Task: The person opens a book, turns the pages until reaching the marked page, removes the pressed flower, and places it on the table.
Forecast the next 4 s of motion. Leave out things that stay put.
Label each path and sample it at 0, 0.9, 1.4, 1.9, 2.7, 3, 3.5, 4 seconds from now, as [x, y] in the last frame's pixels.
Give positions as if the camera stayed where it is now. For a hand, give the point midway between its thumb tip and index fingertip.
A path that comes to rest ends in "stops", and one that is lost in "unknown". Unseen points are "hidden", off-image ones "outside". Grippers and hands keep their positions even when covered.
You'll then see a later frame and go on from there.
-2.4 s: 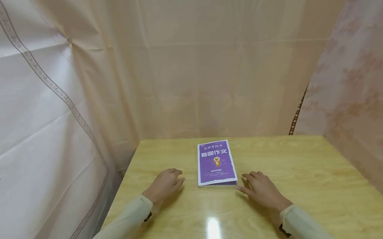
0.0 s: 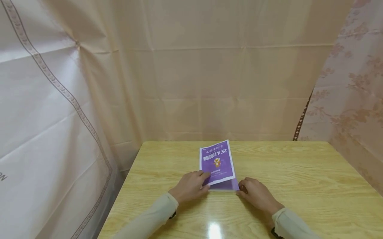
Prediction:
purple paperback book: [218, 167] [210, 167] [205, 167] stops
left hand: [210, 180] [200, 177] [199, 178] [201, 179] [206, 187] [204, 178] [204, 168] [201, 176]
right hand: [238, 191] [234, 185] [235, 186] [235, 186] [232, 176] [231, 171] [231, 184] [230, 187]

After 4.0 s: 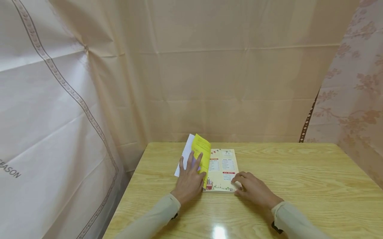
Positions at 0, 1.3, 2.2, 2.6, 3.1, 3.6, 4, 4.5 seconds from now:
left hand: [204, 177] [206, 180] [205, 178] [209, 180] [210, 181] [208, 179] [204, 165] [203, 162]
right hand: [234, 188] [234, 189] [235, 187] [235, 184] [233, 180] [233, 171] [233, 186] [234, 189]

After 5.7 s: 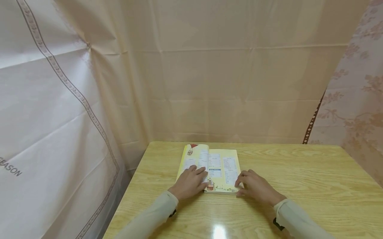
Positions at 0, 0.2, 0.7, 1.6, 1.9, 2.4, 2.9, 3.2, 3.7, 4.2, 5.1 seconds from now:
left hand: [209, 179] [208, 178] [207, 178] [212, 181] [210, 179] [205, 164] [206, 174] [211, 175] [208, 178] stops
right hand: [236, 192] [237, 191] [239, 189] [238, 183] [236, 175] [236, 182] [236, 188] [236, 190] stops

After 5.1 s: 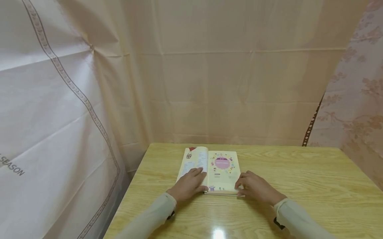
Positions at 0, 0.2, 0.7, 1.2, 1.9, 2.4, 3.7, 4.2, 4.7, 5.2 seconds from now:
left hand: [208, 180] [208, 180] [208, 180] [208, 181] [211, 183] [205, 172] [207, 180] [209, 182] stops
right hand: [237, 192] [237, 192] [237, 192] [237, 191] [234, 182] [233, 179] [236, 192] [237, 191] [238, 190] [237, 186]

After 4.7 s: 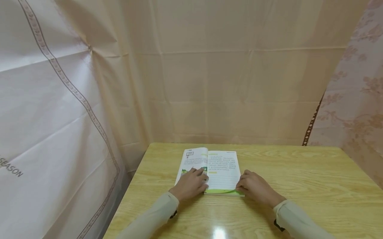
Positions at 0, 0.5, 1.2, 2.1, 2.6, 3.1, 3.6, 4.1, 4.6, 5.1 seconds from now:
left hand: [208, 182] [211, 183] [210, 181] [206, 174] [202, 180] [207, 178] [207, 180] [207, 180] [210, 184] [210, 184]
right hand: [237, 190] [237, 186] [233, 173] [235, 191] [236, 192] [236, 191] [237, 192] [239, 189] [240, 188] [238, 182]

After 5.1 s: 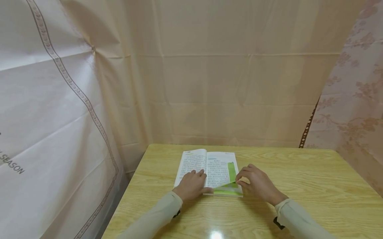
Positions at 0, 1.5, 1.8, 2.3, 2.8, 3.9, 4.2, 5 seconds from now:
right hand: [237, 181] [235, 192] [234, 192] [235, 192] [236, 191] [237, 189] [237, 189] [236, 184]

